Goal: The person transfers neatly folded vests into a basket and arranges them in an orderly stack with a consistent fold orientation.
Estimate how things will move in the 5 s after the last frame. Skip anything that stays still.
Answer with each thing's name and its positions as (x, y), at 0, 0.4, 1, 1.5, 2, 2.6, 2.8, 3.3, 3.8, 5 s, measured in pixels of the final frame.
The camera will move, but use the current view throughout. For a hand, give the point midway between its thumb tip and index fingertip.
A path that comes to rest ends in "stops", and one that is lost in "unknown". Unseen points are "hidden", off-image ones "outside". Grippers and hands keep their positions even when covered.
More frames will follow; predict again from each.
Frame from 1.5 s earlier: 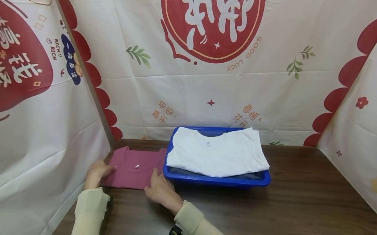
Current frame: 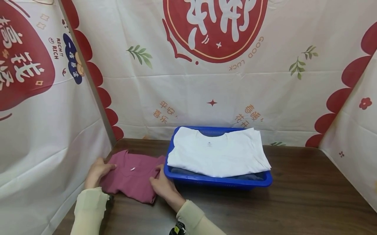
folded pink vest: (133, 176) (131, 178) (131, 179) (130, 178) (127, 174) (139, 161) (145, 158) (170, 150) (193, 147) (216, 145)
left hand: (116, 163) (119, 162) (122, 167) (117, 161) (118, 156) (126, 147) (132, 145) (152, 141) (174, 139) (194, 136)
right hand: (159, 173) (157, 177) (160, 171) (156, 169) (150, 165) (165, 150) (173, 147) (206, 140) (232, 140) (255, 136)

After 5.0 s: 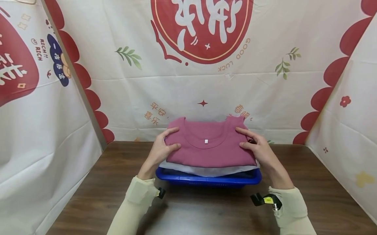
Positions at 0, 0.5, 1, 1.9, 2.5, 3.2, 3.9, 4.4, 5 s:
folded pink vest: (207, 145) (209, 146) (208, 148) (207, 149) (207, 150) (207, 151) stops
left hand: (185, 137) (188, 137) (187, 138) (188, 140) (188, 141) stops
right hand: (244, 135) (244, 135) (243, 136) (241, 138) (239, 141) (238, 142) (239, 142) stops

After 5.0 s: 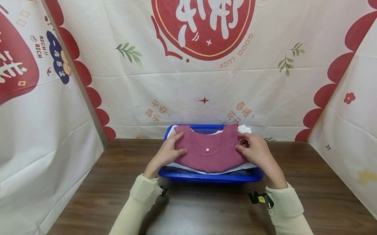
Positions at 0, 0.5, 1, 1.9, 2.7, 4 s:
left hand: (191, 141) (190, 142) (192, 147) stops
right hand: (243, 141) (245, 144) (240, 149) stops

